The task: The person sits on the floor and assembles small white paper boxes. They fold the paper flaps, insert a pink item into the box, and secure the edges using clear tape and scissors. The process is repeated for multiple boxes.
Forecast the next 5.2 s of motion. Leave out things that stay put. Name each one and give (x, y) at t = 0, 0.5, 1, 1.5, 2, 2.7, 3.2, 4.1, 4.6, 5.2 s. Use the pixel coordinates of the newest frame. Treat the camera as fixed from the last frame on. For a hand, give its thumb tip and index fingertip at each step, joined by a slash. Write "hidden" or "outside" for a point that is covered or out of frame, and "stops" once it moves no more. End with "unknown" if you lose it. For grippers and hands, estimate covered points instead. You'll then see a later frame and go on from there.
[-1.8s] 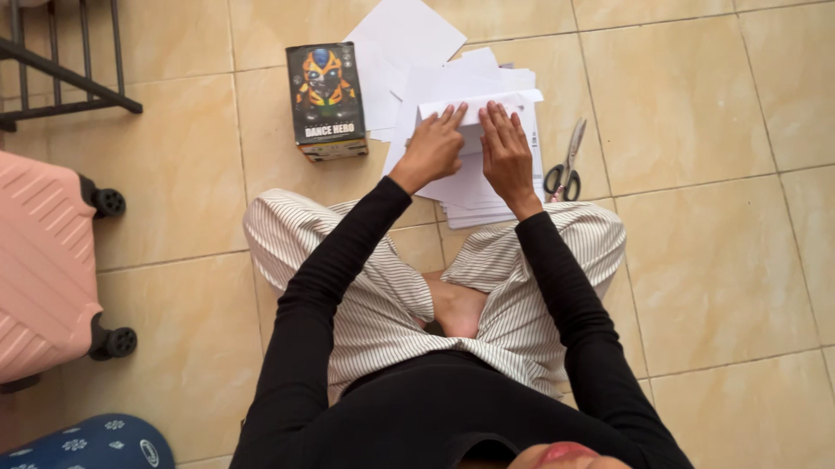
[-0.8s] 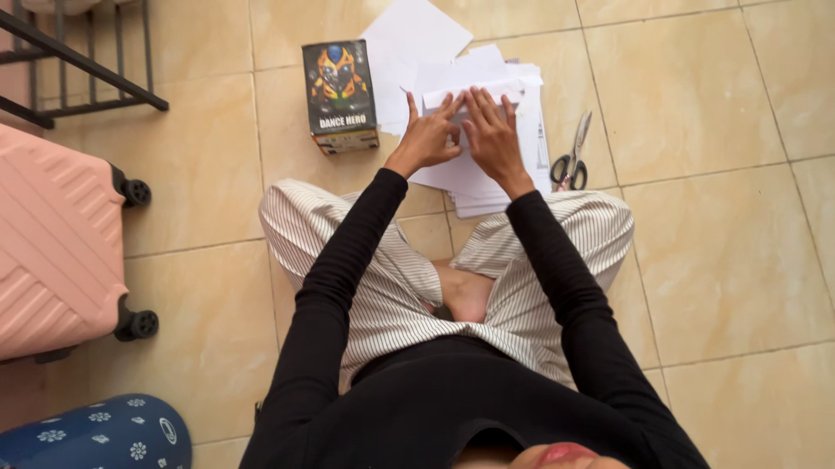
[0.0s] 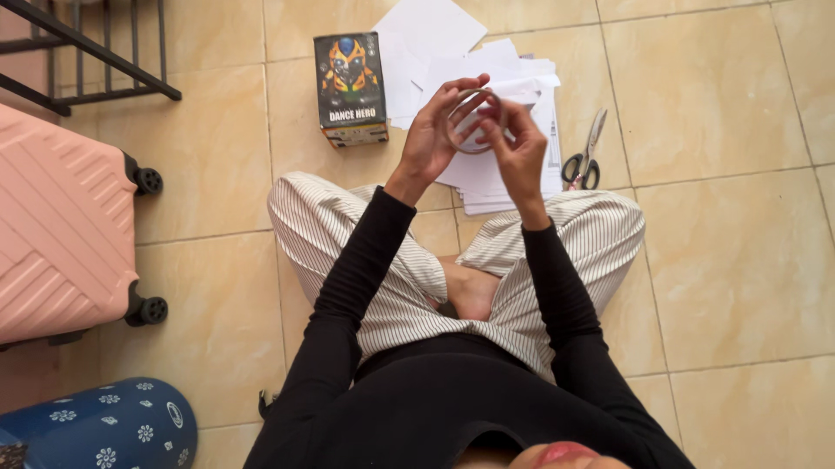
white paper-wrapped box: (493, 104) (493, 104) (493, 104) (493, 104) (493, 104) (493, 104) (490, 116) (465, 122) (479, 116) (483, 124)
roll of clear tape: (472, 121) (488, 145) (480, 152) (482, 150) (514, 151) (528, 184) stops
left hand: (450, 94)/(470, 88) (476, 108)/(481, 98) (469, 109)/(463, 89) (471, 115)/(466, 100) (447, 125)/(442, 112) (442, 153)/(405, 136) (460, 135)/(447, 93) (480, 102)/(482, 65) (477, 119)/(486, 86) (483, 122)/(492, 82)
right hand: (489, 120)/(489, 101) (510, 120)/(501, 111) (512, 133)/(522, 123) (522, 132)/(527, 126) (548, 141)/(553, 139) (539, 160)/(548, 147) (499, 126)/(518, 107) (471, 150)/(458, 148) (473, 151)/(466, 147) (522, 129)/(543, 113)

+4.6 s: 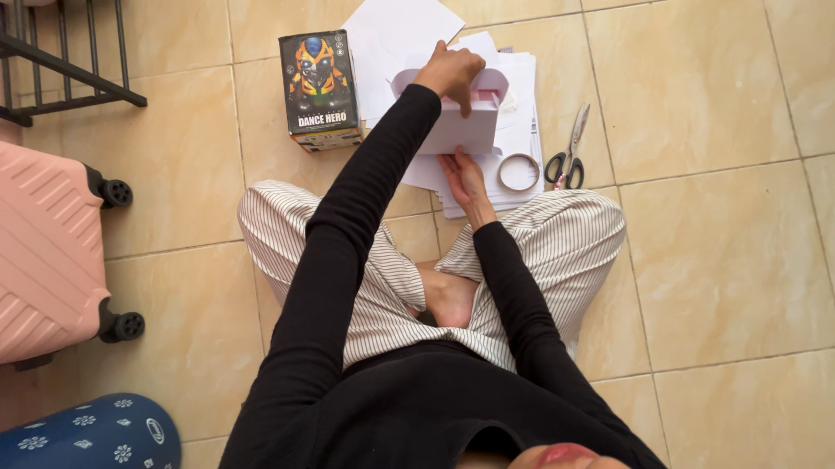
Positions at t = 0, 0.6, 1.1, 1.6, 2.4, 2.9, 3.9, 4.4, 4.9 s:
white paper-wrapped box: (457, 112) (460, 119) (445, 135) (428, 139) (420, 136) (427, 139) (441, 138) (445, 135) (451, 126)
left hand: (461, 116)/(470, 83) (468, 120)/(476, 78) (415, 142)/(388, 115) (411, 133)/(392, 106) (409, 137)/(407, 117) (417, 145)/(421, 129) (436, 142)/(429, 124) (422, 120)/(423, 94) (426, 120)/(438, 107)
right hand: (459, 150)/(452, 146) (506, 126)/(528, 110) (489, 134)/(511, 109) (491, 134)/(515, 107) (491, 142)/(499, 117) (494, 147)/(487, 130) (488, 149)/(483, 125) (493, 122)/(496, 107) (494, 127)/(494, 114)

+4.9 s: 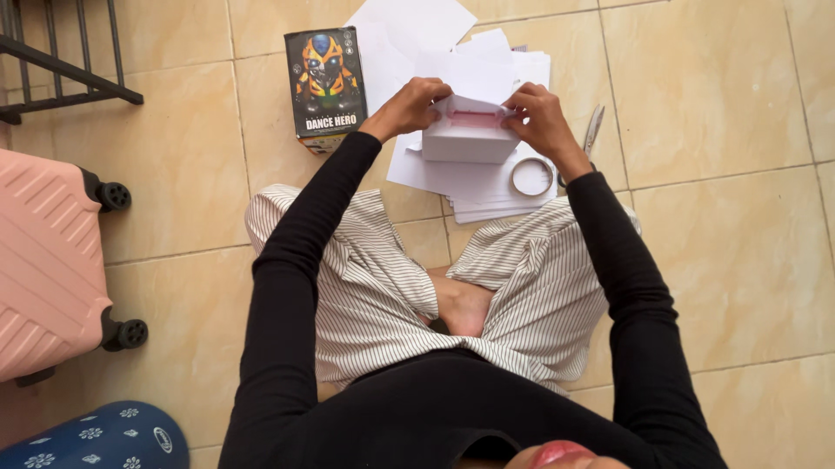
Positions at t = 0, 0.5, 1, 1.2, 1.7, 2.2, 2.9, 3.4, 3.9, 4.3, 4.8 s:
white paper-wrapped box: (470, 128) (470, 137) (467, 143) (466, 146) (461, 142) (466, 142) (461, 137) (465, 136) stops
left hand: (436, 113)/(449, 99) (433, 136)/(445, 124) (430, 144)/(441, 127) (428, 142)/(443, 127) (438, 145)/(449, 129) (445, 148)/(439, 134) (438, 147)/(435, 132) (435, 145)/(436, 139) (439, 146)/(455, 131) (456, 145)/(467, 131) (454, 142)/(467, 126)
right hand: (506, 121)/(506, 107) (512, 124)/(505, 116) (500, 146)/(496, 132) (492, 159)/(497, 137) (453, 148)/(454, 125) (489, 149)/(500, 128) (480, 143)/(489, 122) (490, 142)/(496, 124) (493, 137)/(495, 129) (491, 139)/(494, 129) (562, 166)/(562, 161)

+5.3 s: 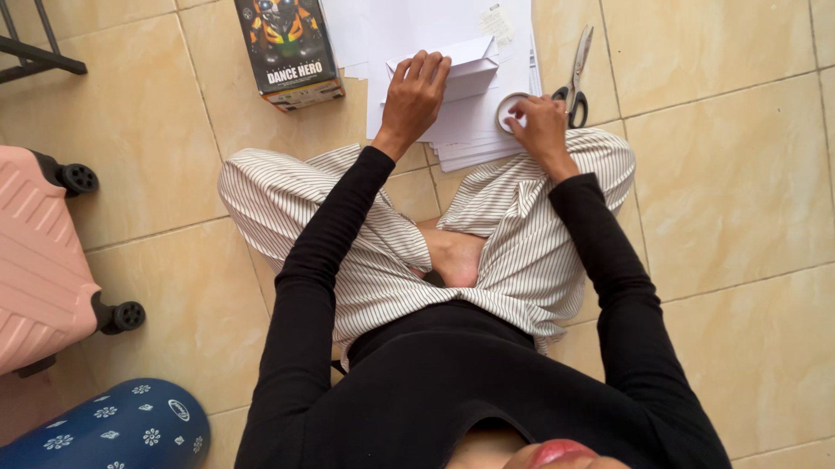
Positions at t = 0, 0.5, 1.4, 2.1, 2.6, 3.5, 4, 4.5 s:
white paper-wrapped box: (446, 70) (452, 71) (439, 64) (437, 67) (435, 69) (437, 68) (435, 71) (426, 69)
roll of clear tape: (517, 113) (517, 112) (521, 49) (468, 50) (465, 51) (466, 51) (460, 56) (446, 48)
left hand: (437, 82)/(444, 57) (447, 86)/(439, 56) (419, 83)/(429, 62) (428, 48)/(429, 40) (439, 59)/(434, 58) (434, 59)/(427, 66) (423, 59)/(415, 65) (395, 62)/(392, 66)
right hand: (511, 115)/(516, 110) (500, 95)/(508, 91) (501, 37)/(498, 35) (450, 51)/(449, 54) (445, 56)/(444, 57) (432, 40)/(446, 46) (455, 67)/(457, 49) (450, 55)/(453, 40)

